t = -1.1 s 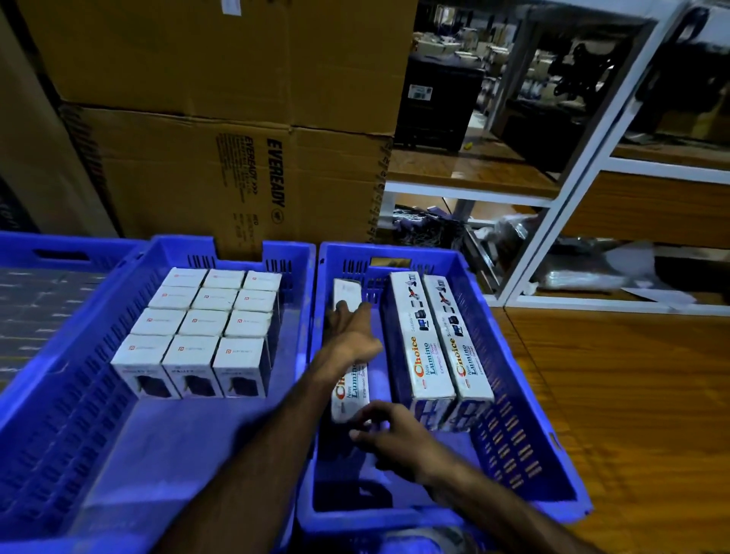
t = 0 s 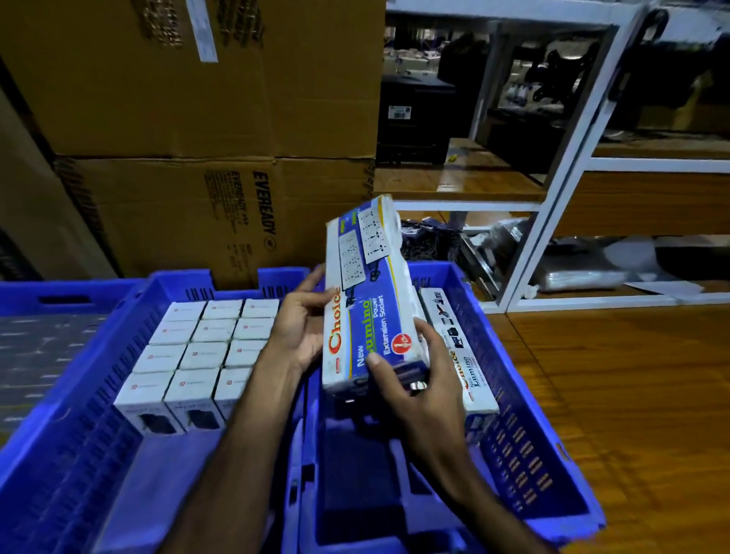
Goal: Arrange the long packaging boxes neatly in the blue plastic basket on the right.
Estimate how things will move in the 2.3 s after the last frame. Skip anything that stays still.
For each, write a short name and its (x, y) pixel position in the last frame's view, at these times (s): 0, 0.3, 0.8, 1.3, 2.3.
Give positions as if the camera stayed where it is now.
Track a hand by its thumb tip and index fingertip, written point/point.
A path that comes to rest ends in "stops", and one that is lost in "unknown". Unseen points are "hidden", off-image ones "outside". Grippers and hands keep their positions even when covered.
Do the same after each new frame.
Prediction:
long white and blue extension socket box: (372, 297) (376, 306) (383, 332) (386, 344) (385, 350)
left hand: (341, 297)/(345, 265) (357, 285)/(378, 304) (386, 320)/(394, 339) (392, 358)/(394, 343) (374, 357)/(374, 374)
right hand: (374, 358)/(410, 321) (358, 391)/(397, 334) (365, 411)/(389, 340) (386, 439)/(400, 387) (367, 394)/(365, 362)

